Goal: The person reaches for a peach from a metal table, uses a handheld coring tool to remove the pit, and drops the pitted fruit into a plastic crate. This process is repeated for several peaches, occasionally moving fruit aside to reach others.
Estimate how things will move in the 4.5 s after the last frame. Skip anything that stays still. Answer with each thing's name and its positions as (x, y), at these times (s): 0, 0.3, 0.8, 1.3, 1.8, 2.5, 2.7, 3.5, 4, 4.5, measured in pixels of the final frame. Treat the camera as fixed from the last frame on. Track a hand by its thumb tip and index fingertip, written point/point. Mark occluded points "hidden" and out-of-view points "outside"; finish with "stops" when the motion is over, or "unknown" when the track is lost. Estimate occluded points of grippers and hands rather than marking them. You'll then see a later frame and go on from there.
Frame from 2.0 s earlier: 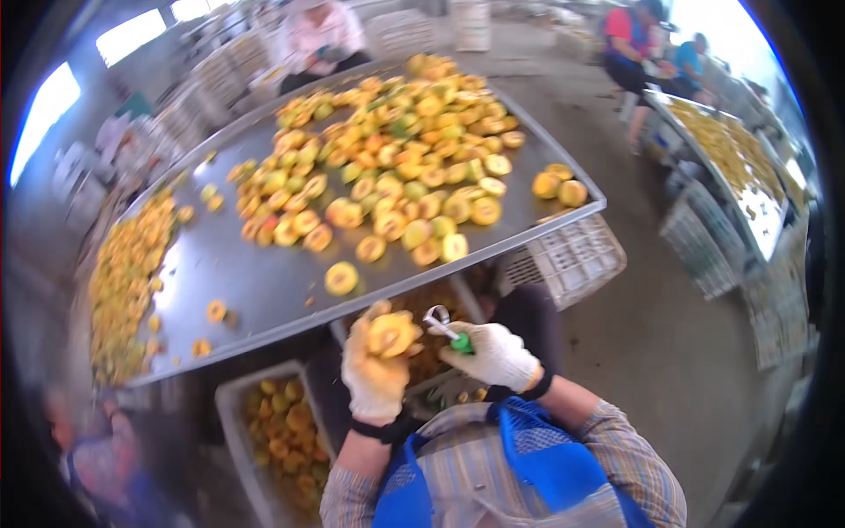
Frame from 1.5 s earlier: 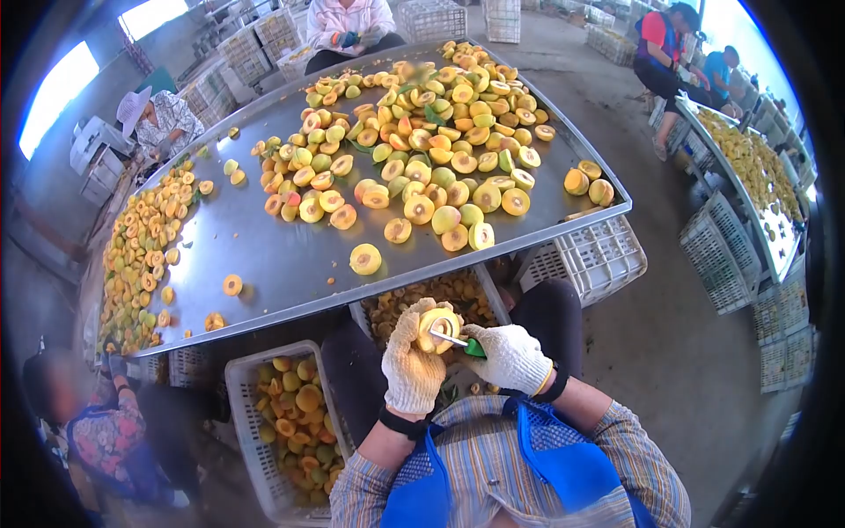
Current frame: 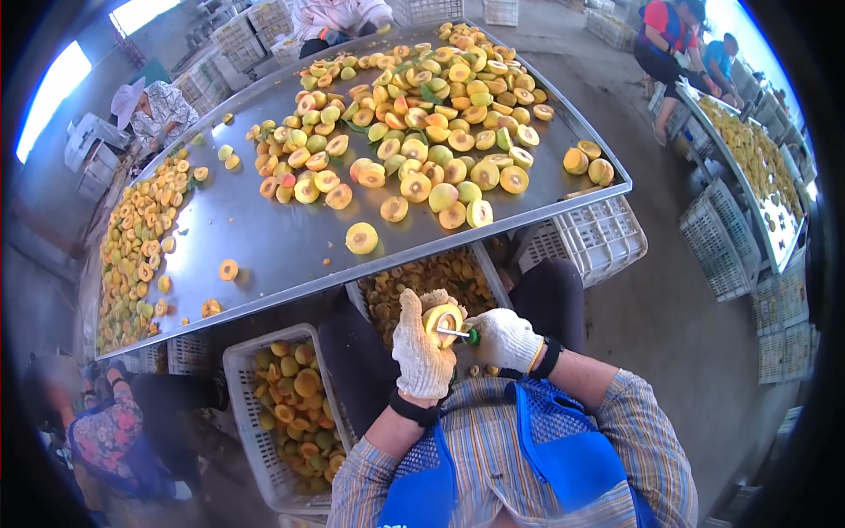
green-handled coring tool: (462, 334) (463, 343) (456, 345) (440, 345) (439, 323) (441, 312) (443, 322) (444, 337) (453, 333) (462, 338)
yellow peach half: (444, 325) (448, 327) (446, 324) (395, 307) hidden hidden hidden hidden hidden hidden
yellow-green peach half: (362, 238) (362, 238) (362, 238) (362, 238) (362, 238) (363, 264) (388, 289) (413, 325) (431, 324) (442, 330)
left hand: (401, 298)/(440, 300) (410, 293)/(451, 305) (428, 281)/(451, 301) (356, 280)/(387, 283) (342, 255)/(318, 232) (332, 250)/(359, 241) (353, 267)/(383, 261) (362, 295)/(415, 297) (385, 289)/(432, 296) (401, 289)/(447, 305)
right hand: (469, 352)/(466, 340) (458, 360)/(466, 356) (461, 361)/(467, 357) (444, 381)/(430, 371) (442, 343)/(442, 326) (439, 329)/(433, 306) (442, 340)/(434, 311) (460, 343)/(455, 325) (472, 346)/(458, 327) (480, 348)/(469, 338)

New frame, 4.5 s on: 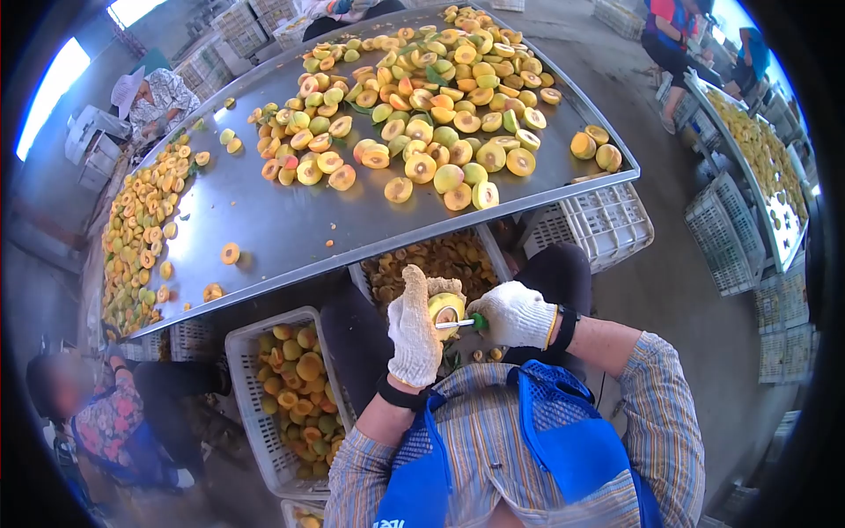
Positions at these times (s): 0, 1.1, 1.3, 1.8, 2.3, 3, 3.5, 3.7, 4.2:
green-handled coring tool: (466, 322) (454, 336) (456, 335) (463, 295) (459, 290) (443, 290) (450, 307) (452, 318) (450, 334)
yellow-green peach half: (446, 313) (438, 308) (445, 313) (286, 337) hidden hidden hidden hidden hidden
orange-yellow peach half: (397, 189) (397, 189) (397, 189) (397, 189) (409, 190) (407, 269) (426, 291) (434, 292) (439, 309)
left hand: (405, 270)/(451, 287) (411, 265)/(446, 299) (430, 262)/(458, 297) (291, 321)/(286, 325) (414, 192)/(397, 180) (372, 248)/(408, 239) (382, 267)/(429, 264) (400, 263)/(438, 266) (433, 268)/(456, 297)
right hand: (485, 332)/(473, 322) (459, 378)/(442, 374) (470, 354)/(464, 342) (469, 311)/(473, 304) (466, 302)/(467, 287) (438, 308)/(441, 275) (458, 322)/(456, 303) (449, 339)/(465, 334) (446, 368)/(445, 364)

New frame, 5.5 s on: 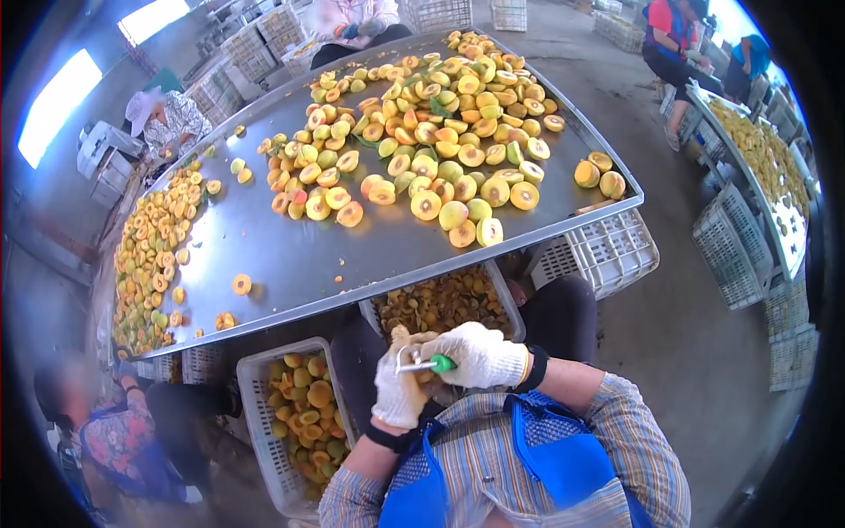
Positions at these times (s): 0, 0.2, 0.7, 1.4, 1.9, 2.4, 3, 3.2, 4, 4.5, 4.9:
green-handled coring tool: (428, 364) (465, 326) (464, 329) (468, 323) (471, 335) (474, 352) (448, 350) (448, 358) (446, 335) (450, 326) (470, 326)
orange-yellow peach half: (462, 234) (462, 234) (440, 248) (398, 277) (447, 322) (456, 343) (429, 330) (431, 340) hidden hidden hidden
yellow-green peach half: (453, 215) (453, 215) (453, 215) (453, 215) (453, 215) (453, 215) (453, 215) (453, 215) (439, 223) (411, 259) (418, 315)
left hand: (399, 331)/(431, 338) (323, 365)/(306, 352) (464, 236)/(475, 218) (360, 255)/(387, 253) (403, 293)/(450, 291) (409, 300)/(467, 319) (379, 293)/(418, 313) (393, 285)/(431, 322) (427, 245)/(419, 218) (368, 240)/(387, 235) (377, 295)/(415, 284)
right hand: (434, 370)/(420, 357) (474, 338)/(468, 320) (489, 338)/(481, 330) (473, 347)/(469, 316) (473, 352)/(468, 324) (473, 371)/(467, 358) (450, 375)/(461, 366) (441, 374)/(451, 367) (467, 346)/(468, 339) (463, 348)/(462, 343) (470, 345)/(464, 318)

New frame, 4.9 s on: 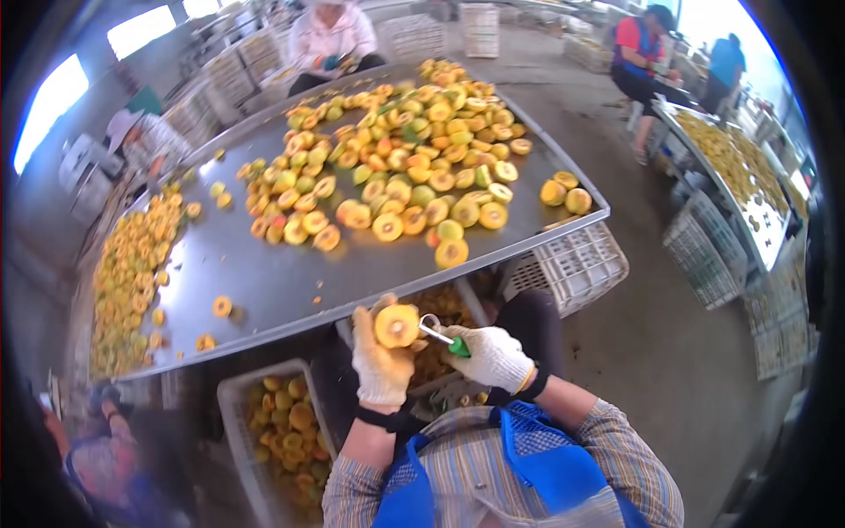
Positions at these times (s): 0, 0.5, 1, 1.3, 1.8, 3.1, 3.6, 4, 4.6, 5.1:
green-handled coring tool: (446, 339) (446, 352) (450, 356) (453, 368) (443, 350) (440, 374) (433, 388) (435, 357) (430, 378) (432, 335)
yellow-green peach half: (396, 326) (425, 337) (431, 346) (438, 357) (424, 354) (422, 357) (421, 373) (297, 372) hidden hidden
yellow peach half: (452, 253) (452, 253) (452, 253) (452, 253) (452, 253) (452, 253) (452, 253) (452, 253) (439, 263) (378, 307)
left hand: (356, 312)/(392, 301) (385, 322)/(418, 314) (395, 326)/(427, 324) (418, 334)/(430, 329) (395, 329)/(423, 331) (379, 326)/(419, 334) (398, 330)/(426, 363) (309, 361)/(295, 360) (437, 265)/(431, 255) (337, 288)/(375, 281)
right hand: (447, 357)/(440, 332) (456, 363)/(448, 339) (461, 372)/(454, 356) (459, 395)/(452, 368) (449, 363)/(446, 350) (442, 389)/(451, 381) (427, 419)/(403, 389) (449, 371)/(449, 364) (449, 382)/(447, 375) (433, 355)/(426, 330)

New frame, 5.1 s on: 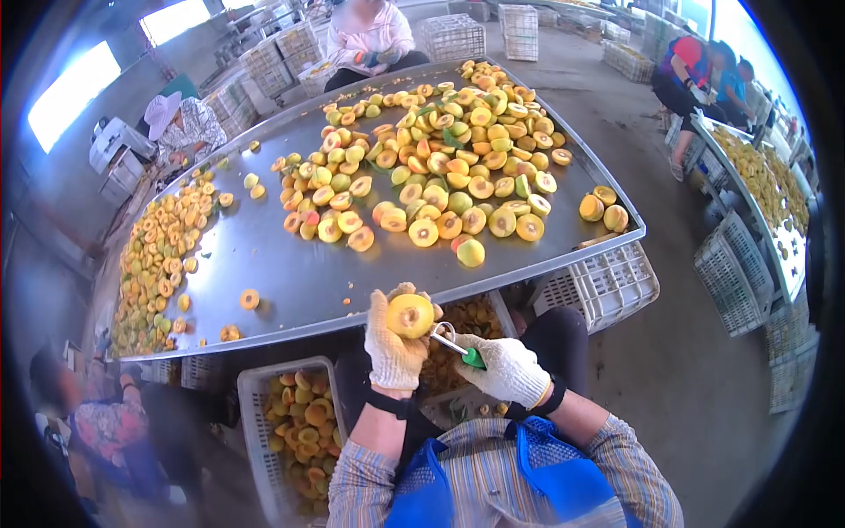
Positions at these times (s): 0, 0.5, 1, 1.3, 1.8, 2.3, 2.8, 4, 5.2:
green-handled coring tool: (461, 348) (464, 365) (470, 380) (466, 384) (450, 379) (449, 380) (464, 346) (470, 371) (462, 354)
yellow peach half: (409, 315) (439, 354) (458, 368) (458, 372) (381, 342) hidden hidden hidden hidden
yellow-green peach half: (470, 252) (470, 252) (470, 252) (470, 252) (470, 252) (470, 252) (449, 266) (456, 357) hidden
left hand: (369, 294)/(408, 289) (403, 328)/(435, 324) (418, 334)/(457, 343) (437, 325)/(465, 352) (341, 320)/(371, 320) (448, 278)/(447, 252) (447, 255)/(452, 246) (420, 328)/(457, 331) (294, 386)/(272, 381)
right hand: (460, 368)/(455, 342) (463, 382)/(461, 361) (471, 388)/(471, 386) (467, 408)/(466, 405) (455, 395)/(455, 391) (466, 387)/(465, 384) (470, 360)/(463, 341) (470, 391)/(478, 373) (471, 367)/(476, 360)

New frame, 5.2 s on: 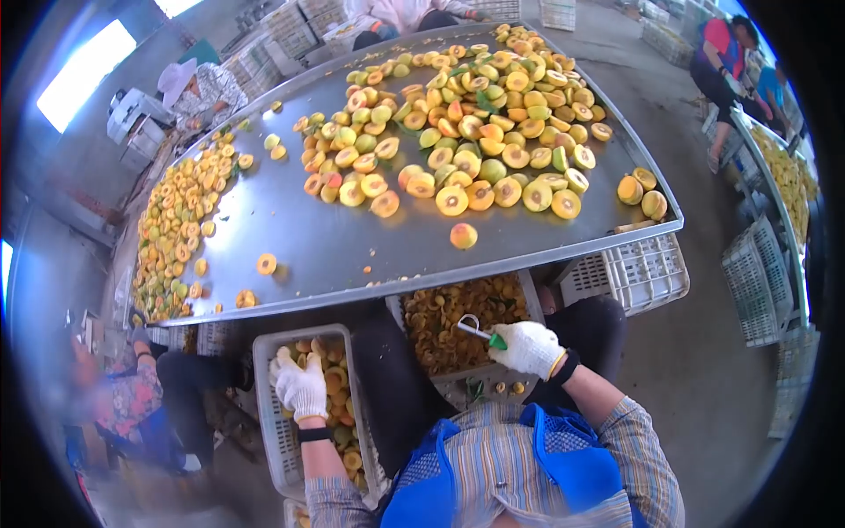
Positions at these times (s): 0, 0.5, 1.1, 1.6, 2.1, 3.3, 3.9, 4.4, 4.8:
green-handled coring tool: (485, 335) (482, 331) (489, 338) (480, 357) (479, 375) (453, 342) (441, 343) (444, 336) (445, 334)
red-blushed peach half: (463, 236) (469, 240) (471, 323) (469, 340) (446, 355) hidden hidden hidden hidden
left hand: (307, 357)/(285, 352) (472, 241)/(468, 221) (445, 310)/(476, 293) (434, 307)/(477, 317) (416, 301)/(464, 341) (328, 345)/(320, 346) (323, 465)/(318, 459) (293, 362)/(286, 355) (284, 364)/(283, 360)
right hand: (493, 350)/(499, 342) (492, 341)/(488, 328) (486, 354)/(491, 331) (477, 376)/(488, 369) (467, 420)/(458, 409) (442, 367)/(455, 347) (431, 368)/(445, 349) (437, 357)/(450, 356) (439, 355)/(453, 356)

